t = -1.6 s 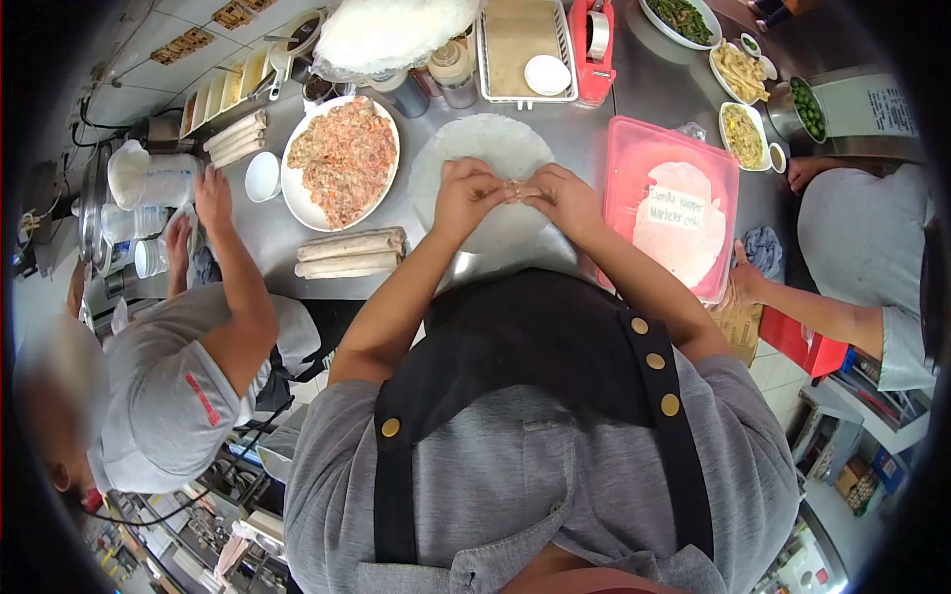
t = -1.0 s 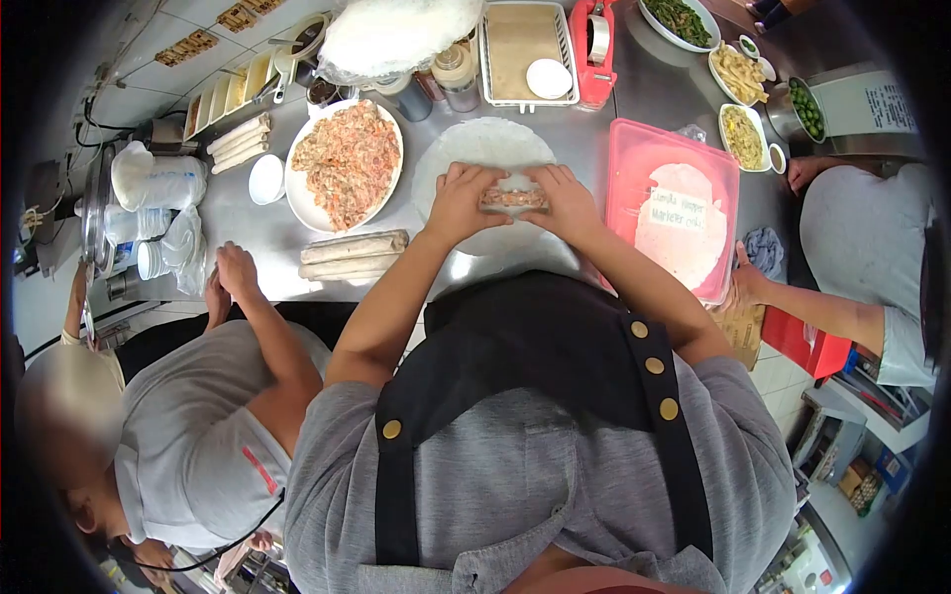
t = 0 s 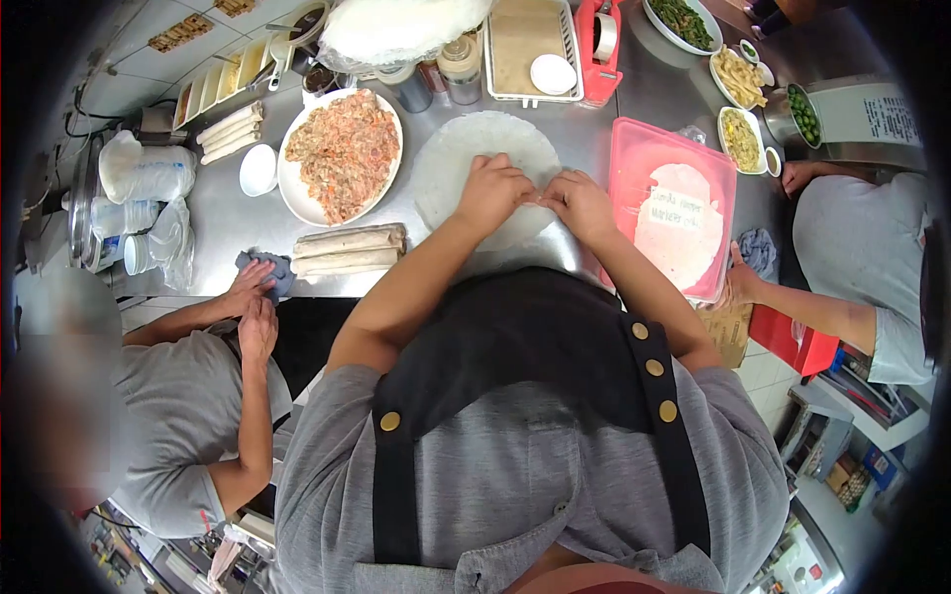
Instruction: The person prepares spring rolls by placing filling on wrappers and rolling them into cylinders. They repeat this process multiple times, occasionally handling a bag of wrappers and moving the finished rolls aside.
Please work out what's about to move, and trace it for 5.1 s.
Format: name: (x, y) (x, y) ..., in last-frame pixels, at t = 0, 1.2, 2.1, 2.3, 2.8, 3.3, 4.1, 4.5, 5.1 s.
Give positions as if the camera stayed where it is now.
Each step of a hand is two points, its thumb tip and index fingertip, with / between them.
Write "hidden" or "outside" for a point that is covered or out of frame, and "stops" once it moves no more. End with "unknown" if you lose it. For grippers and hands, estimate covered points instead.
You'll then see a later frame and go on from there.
portion of pink meat filling: (539, 198) (503, 193) (471, 193) (475, 189) (467, 187) (461, 190) (486, 192) (504, 194) (519, 196)
left hand: (529, 204)/(527, 194) (420, 208)/(408, 197) (461, 196)/(461, 188) (456, 195)/(454, 172) (456, 193)/(457, 178) (449, 200)/(449, 187) (462, 209)/(464, 183) (484, 211)/(484, 183) (526, 214)/(526, 192)
right hand: (546, 207)/(550, 194) (511, 210)/(512, 187) (473, 205)/(474, 189) (475, 202)/(477, 183) (469, 196)/(474, 180) (466, 197)/(470, 188) (494, 210)/(490, 188) (504, 209)/(502, 184) (547, 210)/(545, 195)

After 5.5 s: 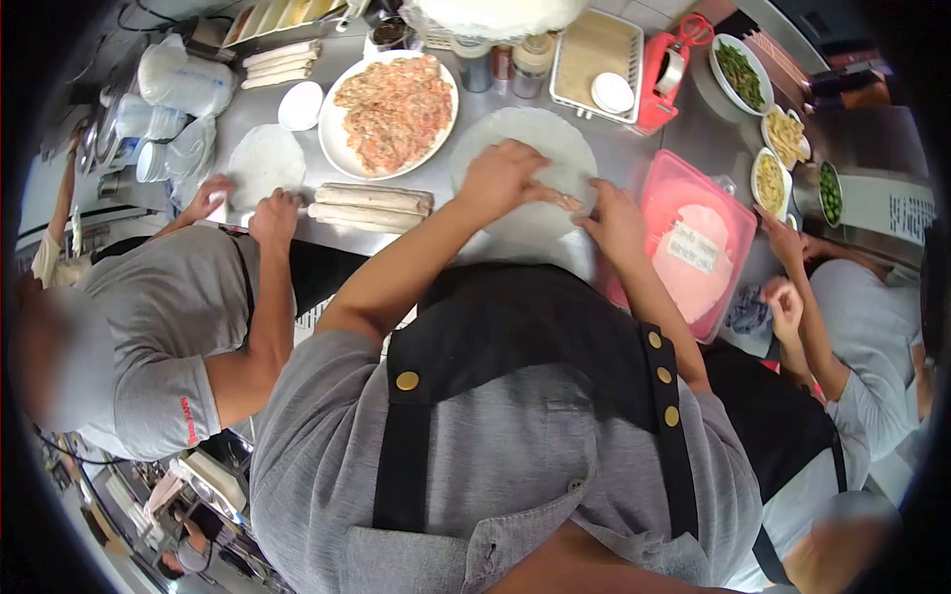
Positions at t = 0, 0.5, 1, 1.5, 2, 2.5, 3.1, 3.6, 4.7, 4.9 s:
portion of pink meat filling: (547, 195) (526, 185) (526, 185) (486, 172) (487, 174) (515, 181) (524, 185) (531, 188) (517, 205) hidden
left hand: (546, 198)/(544, 166) (383, 185)/(370, 165) (434, 179)/(434, 163) (471, 175)/(475, 167) (470, 182)/(476, 163) (477, 186)/(485, 155) (471, 175)/(476, 162) (479, 171)/(502, 156) (469, 205)/(479, 201) (475, 185)/(488, 178)
right hand: (581, 218)/(591, 185) (582, 200)/(592, 174) (590, 203)/(598, 188) (486, 177)/(493, 172) (483, 184)/(492, 172) (544, 203)/(549, 170) (566, 220)/(571, 198) (534, 236)/(534, 226) (551, 230)/(553, 221) (555, 210)/(558, 200)

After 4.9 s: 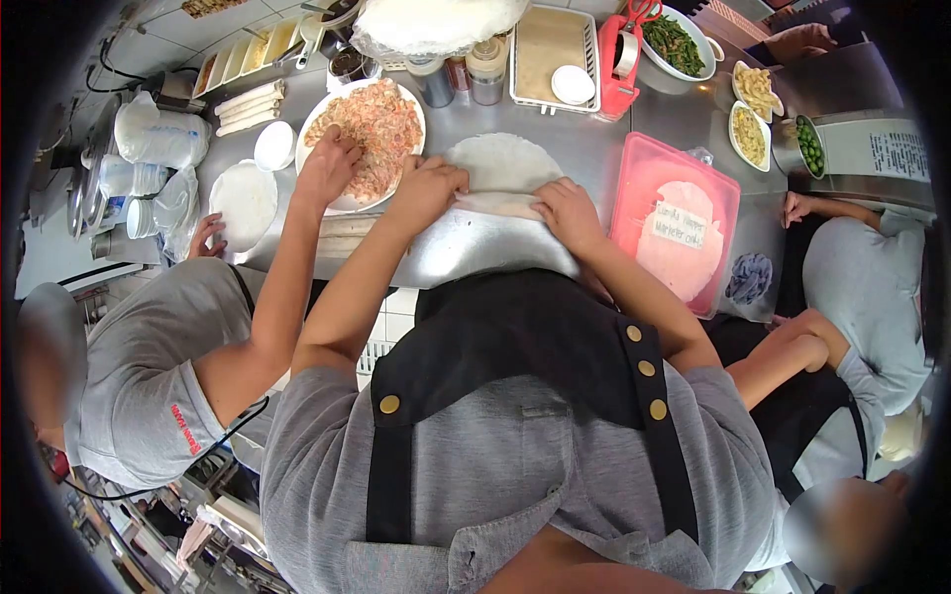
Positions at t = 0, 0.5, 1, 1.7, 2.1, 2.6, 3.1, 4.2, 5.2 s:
round white spring roll wrapper: (501, 190) (498, 184) (499, 188) (496, 192) (490, 193) (493, 193) (509, 201) (505, 213) (513, 203)
left hand: (450, 198)/(461, 189) (513, 205)/(516, 186) (534, 244)/(534, 206) (522, 224)/(505, 198) (496, 219)/(478, 195) (498, 226)/(502, 196) (527, 227)/(525, 208) (458, 231)/(460, 213) (504, 235)/(511, 224)
right hand: (533, 210)/(534, 200) (535, 157)/(533, 146) (503, 130)/(491, 137) (488, 158)/(482, 156) (488, 169)/(481, 160) (518, 224)/(520, 207) (535, 224)/(537, 209) (555, 234)/(555, 221) (526, 230)/(520, 221)

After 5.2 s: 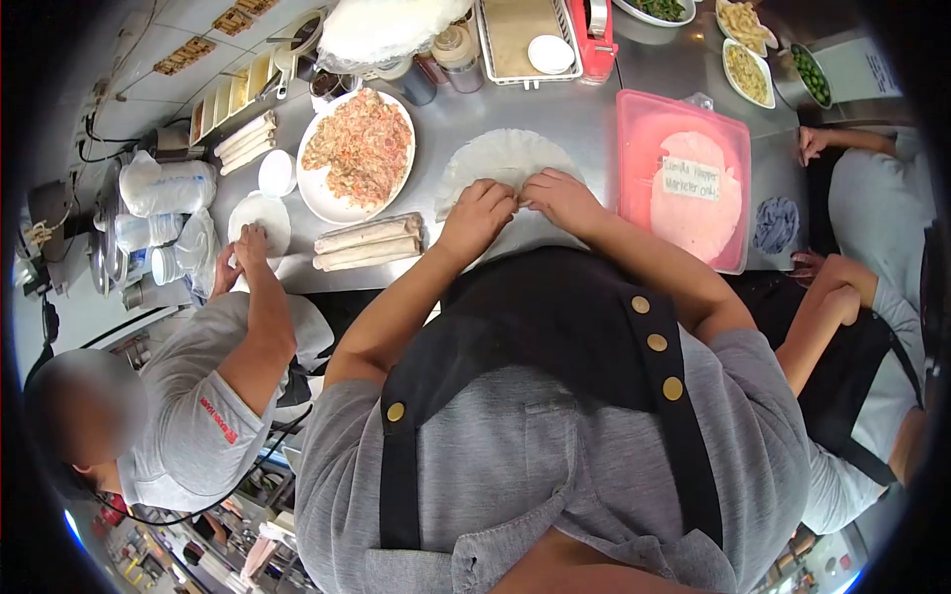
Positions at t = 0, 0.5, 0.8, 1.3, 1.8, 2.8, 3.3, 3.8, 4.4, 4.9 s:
round white spring roll wrapper: (513, 184) (505, 181) (505, 175) (502, 167) (505, 162) (508, 173) (520, 194) (521, 191) (528, 190) (527, 198)
left hand: (509, 217)/(513, 206) (503, 205)/(507, 184) (507, 196)/(509, 174) (503, 182)/(506, 163) (494, 181)/(497, 159) (480, 197)/(489, 172) (271, 157)/(273, 162) (241, 204)/(250, 192) (514, 167)/(529, 172) (519, 191)/(549, 172)
right hand: (531, 209)/(523, 201) (532, 204)/(522, 188) (532, 195)/(522, 176) (530, 181)/(524, 163) (530, 173)/(523, 157) (544, 177)/(537, 162) (524, 211)/(501, 190) (537, 212)/(512, 197) (533, 216)/(517, 205) (532, 218)/(519, 208)

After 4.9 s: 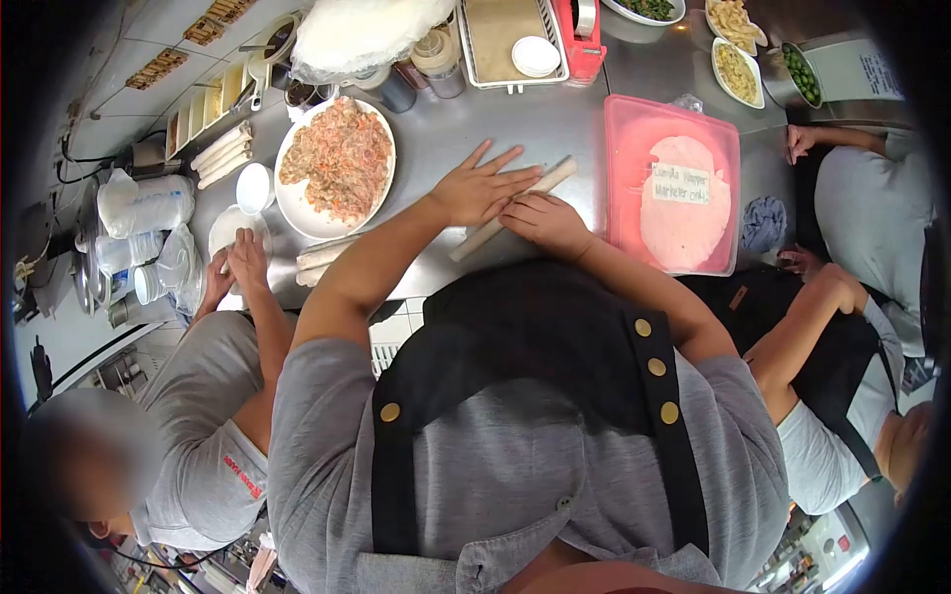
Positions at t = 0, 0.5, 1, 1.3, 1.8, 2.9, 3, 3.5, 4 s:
round white spring roll wrapper: (514, 208) (512, 210) (512, 209) (512, 208) (514, 206) (503, 203) (503, 202) (491, 194) (478, 183)
left hand: (505, 201)/(535, 180) (451, 245)/(487, 224) (454, 221)/(490, 200) (442, 231)/(480, 218) (461, 218)/(497, 204) (499, 239)/(494, 218) (497, 234)/(490, 217) (488, 214)/(472, 196) (469, 209)/(466, 192)
right hand: (519, 228)/(506, 219) (524, 226)/(510, 212) (524, 224)/(508, 210) (525, 223)/(509, 209) (525, 228)/(509, 212) (524, 203)/(503, 196) (522, 203)/(500, 195) (519, 199)/(497, 188) (499, 181)/(479, 161)

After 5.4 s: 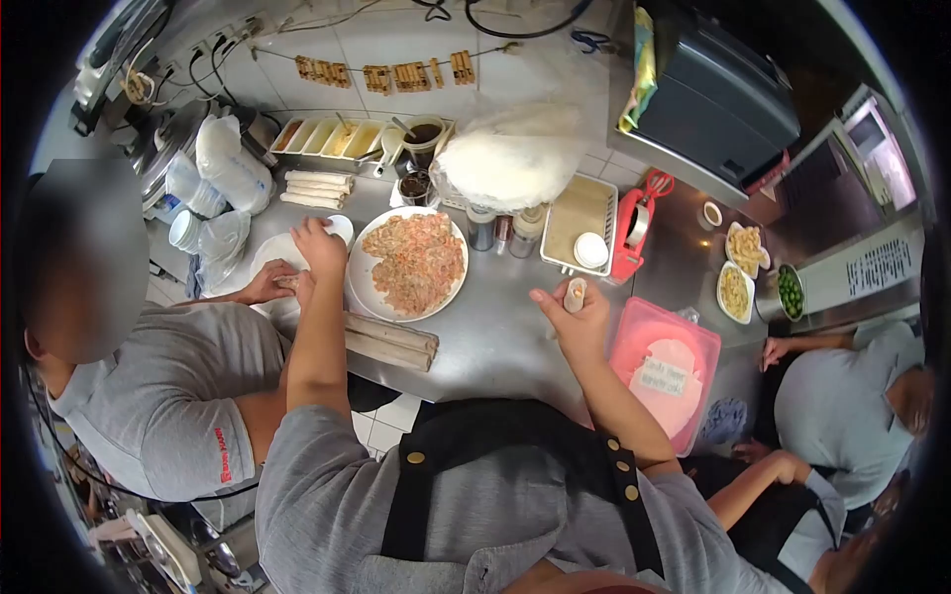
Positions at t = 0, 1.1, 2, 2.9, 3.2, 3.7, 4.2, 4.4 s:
round white spring roll wrapper: (572, 300) (575, 328) (583, 325) (575, 327) (560, 352) (555, 353) (578, 352) (571, 342)
left hand: (331, 235)/(327, 222) (558, 340)/(562, 322) (570, 341)/(577, 326) (558, 335)/(559, 320) (559, 354)/(564, 333) (545, 353)/(558, 341) (561, 362)/(568, 350) (555, 342)/(564, 312)
right hand: (537, 291)/(556, 297) (533, 331)/(548, 320) (537, 328)/(555, 324) (533, 324)/(553, 325) (518, 345)/(541, 345) (516, 351)/(523, 337) (533, 352)/(551, 344) (531, 341)/(550, 335)

